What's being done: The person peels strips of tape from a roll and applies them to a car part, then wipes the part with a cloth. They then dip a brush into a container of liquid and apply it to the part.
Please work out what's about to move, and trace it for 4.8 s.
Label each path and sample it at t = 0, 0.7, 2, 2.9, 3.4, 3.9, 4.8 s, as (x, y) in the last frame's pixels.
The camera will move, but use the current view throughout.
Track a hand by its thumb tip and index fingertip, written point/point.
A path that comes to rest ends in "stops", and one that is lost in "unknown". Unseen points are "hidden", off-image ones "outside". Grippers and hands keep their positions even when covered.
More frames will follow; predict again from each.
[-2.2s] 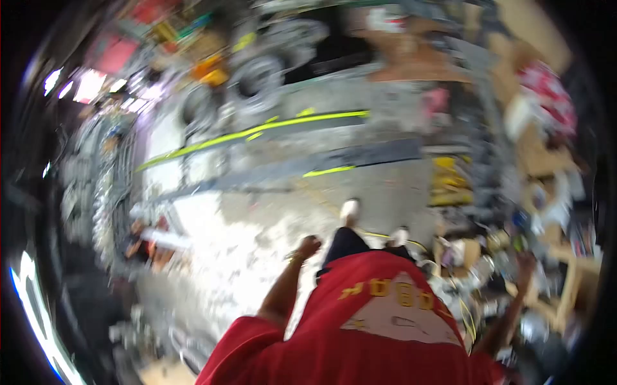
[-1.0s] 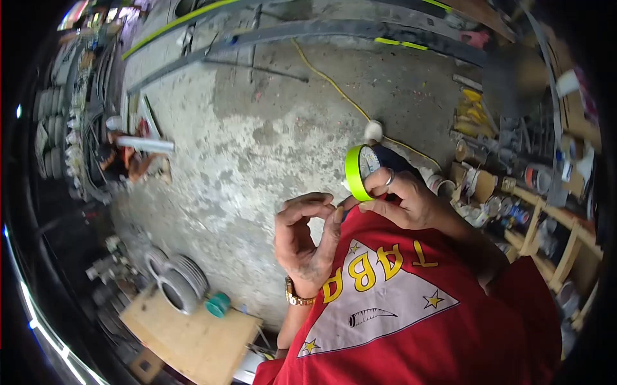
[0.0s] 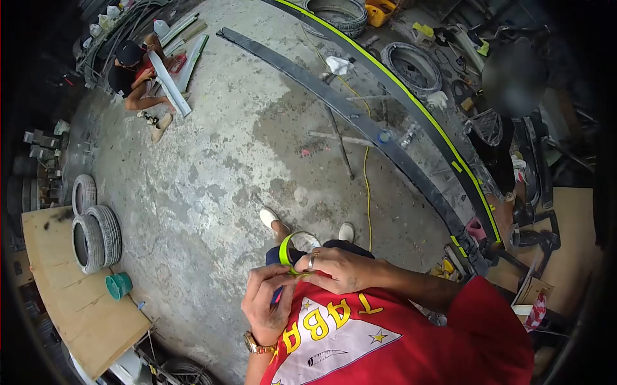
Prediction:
neon green tape roll: (299, 251) (197, 70) outside outside outside outside (314, 46)
left hand: (296, 280)/(289, 277) (178, 83)/(177, 72) outside outside outside outside outside
right hand: (307, 281)/(301, 272) (193, 101)/(196, 89) outside outside outside outside (302, 46)/(307, 47)

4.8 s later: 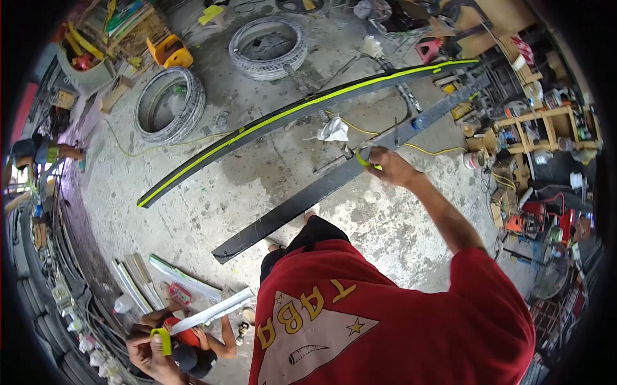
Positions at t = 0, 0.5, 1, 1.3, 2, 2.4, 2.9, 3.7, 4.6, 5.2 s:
neon green tape roll: (370, 159) (336, 135) (186, 239) (184, 253) (181, 243) (188, 246) (193, 236) (194, 241) stops
neon green tape strip: (162, 338) (210, 301) (183, 293) (182, 274) (191, 260) (194, 262) (202, 261) (204, 257) (203, 259) (202, 253)
left hand: (150, 332)/(149, 338) (207, 322)/(200, 325) (185, 307)/(188, 307) (180, 286)/(182, 285) (200, 273)/(201, 271) (201, 271)/(193, 268) (206, 268)/(203, 266) (209, 266)/(206, 265) (206, 267)/(201, 265) (205, 262)/(204, 261)
right hand: (367, 172)/(368, 166) (356, 120)/(343, 125) (182, 257)/(181, 251) (182, 267)/(186, 261) (186, 254)/(188, 250) (189, 254)/(192, 250) (196, 246)/(200, 240) (203, 251)/(203, 249) stops

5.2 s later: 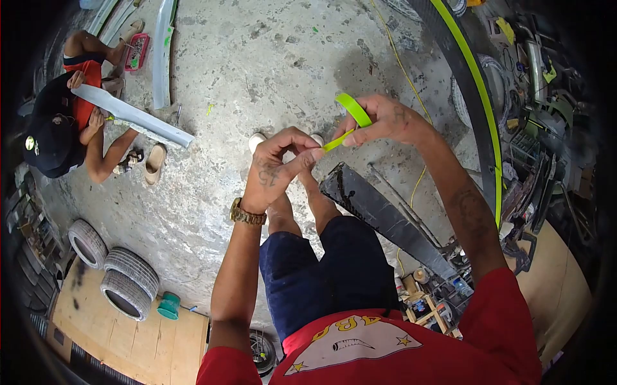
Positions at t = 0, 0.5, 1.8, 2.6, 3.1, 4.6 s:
neon green tape roll: (354, 110) (358, 119) (359, 125) (364, 135) stops
neon green tape strip: (337, 141) (340, 158) (336, 172) (339, 168) stops
left hand: (318, 157)/(317, 150) (321, 180)/(322, 168) (336, 203)/(336, 169) (332, 205)/(330, 176) (344, 199)/(339, 159) (332, 207)/(323, 181)
right hand: (351, 143)/(342, 134) (355, 157)/(355, 147) (360, 163)/(355, 152) (360, 172)/(354, 161) (359, 166)/(352, 159) (358, 172)/(349, 161)

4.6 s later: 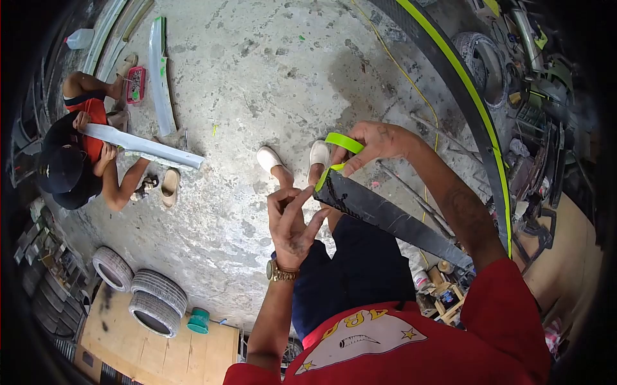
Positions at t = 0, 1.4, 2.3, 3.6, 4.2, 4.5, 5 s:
neon green tape roll: (344, 143) (347, 149) (346, 150) (357, 148) (413, 241) (385, 349) outside
neon green tape strip: (326, 174) (329, 169) (327, 174) (327, 173) (338, 169) stops
left hand: (325, 212)/(312, 190) (322, 212)/(321, 189) (325, 204)/(317, 176) (311, 196)/(298, 165) (394, 262)/(410, 251) (355, 371)/(371, 374) outside
right hand: (344, 177)/(337, 167) (348, 180)/(336, 169) (346, 182)/(335, 171) (353, 185)/(342, 168) (401, 289)/(389, 275) (355, 383)/(338, 361) outside

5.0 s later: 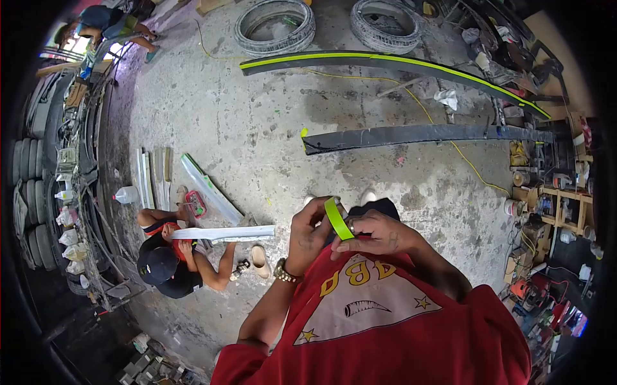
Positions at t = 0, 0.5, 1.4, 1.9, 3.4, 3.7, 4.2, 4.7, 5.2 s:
neon green tape roll: (338, 218) (441, 245) (480, 279) (492, 271) (468, 294) (475, 289) (477, 287) (481, 281) (483, 279)
left hand: (334, 212)/(339, 203) (441, 241)/(442, 230) (479, 292)/(480, 280) (488, 293)/(497, 276) (462, 294)/(461, 288) (469, 311)/(474, 313) (469, 306)/(474, 306) (470, 298)/(477, 299) (470, 297)/(488, 293)
right hand: (343, 252)/(338, 248) (442, 276)/(436, 264) (474, 292)/(468, 292) (473, 297)/(475, 287) (465, 316)/(468, 310) (461, 308)/(466, 300) (462, 304)/(470, 299) (467, 301)/(470, 291) (467, 297)/(467, 290)

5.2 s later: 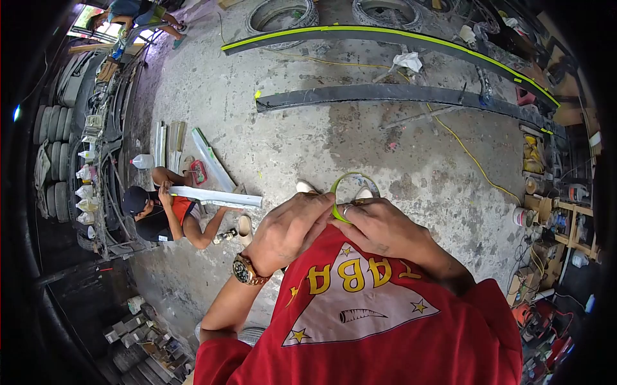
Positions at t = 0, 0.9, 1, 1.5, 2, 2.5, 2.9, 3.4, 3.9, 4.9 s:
neon green tape roll: (355, 196) (348, 201) (347, 200) (353, 198) (373, 194) (311, 79) (252, 91) (254, 88) (262, 85) (269, 86)
neon green tape strip: hidden hidden hidden hidden (343, 212) (182, 129) (223, 107) (250, 103) stops
left hand: (327, 215)/(326, 194) (320, 216)/(320, 203) (321, 217)/(321, 208) (330, 217)/(322, 211) (335, 224)/(324, 216) (173, 136)/(170, 135) (218, 109)/(219, 111) (248, 104)/(249, 104) (252, 105)/(253, 105) (249, 102)/(254, 101)
right hand: (339, 227)/(339, 216) (342, 230)/(339, 222) (340, 229)/(337, 221) (347, 229)/(354, 220) (369, 219)/(374, 208) (302, 108)/(313, 97) (244, 92)/(251, 83) (243, 94)/(262, 90) (255, 92)/(266, 93) (264, 90)/(270, 93)

